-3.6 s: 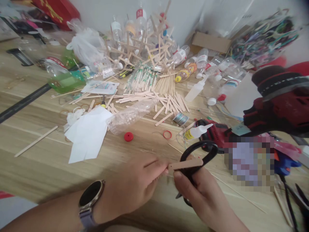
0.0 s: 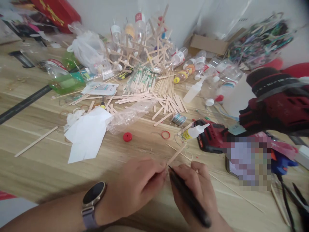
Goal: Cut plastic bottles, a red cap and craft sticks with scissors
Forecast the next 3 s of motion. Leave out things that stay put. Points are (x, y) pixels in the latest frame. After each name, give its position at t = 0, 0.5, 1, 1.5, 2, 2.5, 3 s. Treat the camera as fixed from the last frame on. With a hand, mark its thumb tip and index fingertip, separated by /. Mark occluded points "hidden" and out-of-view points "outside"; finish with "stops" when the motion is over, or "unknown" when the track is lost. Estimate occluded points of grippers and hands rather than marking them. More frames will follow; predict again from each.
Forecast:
black-handled scissors: (186, 192) (185, 171) (182, 189) (178, 193) (177, 191) (184, 176) (187, 192)
flat wooden craft stick with a hole: (176, 155) (171, 159) (173, 153) (177, 155) (175, 154) (171, 163) (169, 146)
left hand: (164, 170)/(165, 176) (162, 174)/(165, 175) (163, 168)/(165, 175) (164, 168)/(163, 178) (163, 168)/(162, 175) (161, 178)/(165, 169) (159, 154)/(159, 160)
right hand: (175, 171)/(171, 173) (168, 169)/(171, 179) (175, 170)/(169, 172) (180, 173)/(170, 173) (177, 172)/(168, 172) (166, 168)/(172, 184) (181, 171)/(173, 166)

